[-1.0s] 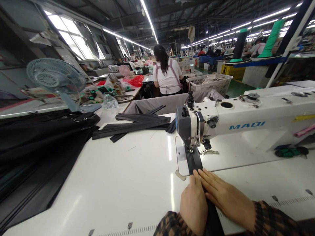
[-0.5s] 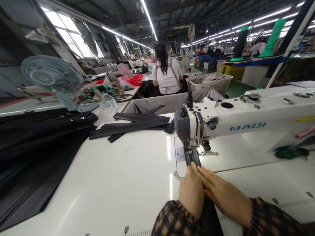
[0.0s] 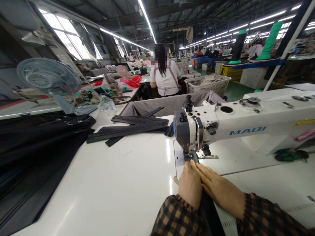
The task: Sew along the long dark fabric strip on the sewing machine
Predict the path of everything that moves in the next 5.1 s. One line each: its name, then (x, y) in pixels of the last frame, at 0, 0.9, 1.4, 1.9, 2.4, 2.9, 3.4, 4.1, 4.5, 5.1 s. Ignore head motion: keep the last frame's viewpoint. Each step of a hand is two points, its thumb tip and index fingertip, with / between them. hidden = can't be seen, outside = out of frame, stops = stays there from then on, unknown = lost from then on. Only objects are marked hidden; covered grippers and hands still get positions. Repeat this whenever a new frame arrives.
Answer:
long dark fabric strip: (202, 190) (203, 188) (202, 188) (204, 199) (202, 187) (203, 184) (198, 177) (196, 171) (194, 164) (193, 159)
left hand: (194, 174)/(193, 162) (197, 183)/(194, 170) (196, 186)/(195, 170) (196, 179)/(195, 165) (204, 220)/(200, 197) (203, 202)/(200, 186) (199, 204)/(197, 184) (198, 203)/(198, 180) (197, 189)/(197, 170) (197, 178)/(196, 162)
right hand: (202, 185)/(195, 171) (211, 193)/(200, 176) (209, 194)/(195, 181) (206, 190)/(194, 174) outside/(215, 235) outside (212, 204)/(205, 183) (213, 216)/(200, 196) (210, 200)/(197, 183) (206, 188)/(195, 172)

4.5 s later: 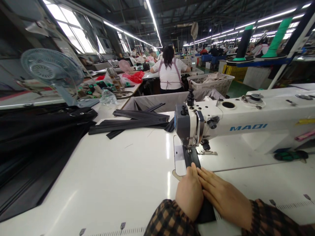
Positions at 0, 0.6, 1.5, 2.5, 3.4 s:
long dark fabric strip: (192, 158) (191, 153) (194, 164) (190, 153) (176, 97)
left hand: (194, 181)/(194, 164) (194, 171)/(194, 156) (198, 197)/(201, 196) (187, 171)/(193, 168) (178, 153)/(187, 148)
right hand: (206, 192)/(194, 176) (203, 181)/(193, 166) (207, 194)/(201, 193) (198, 169)/(194, 169) (196, 154)/(192, 156)

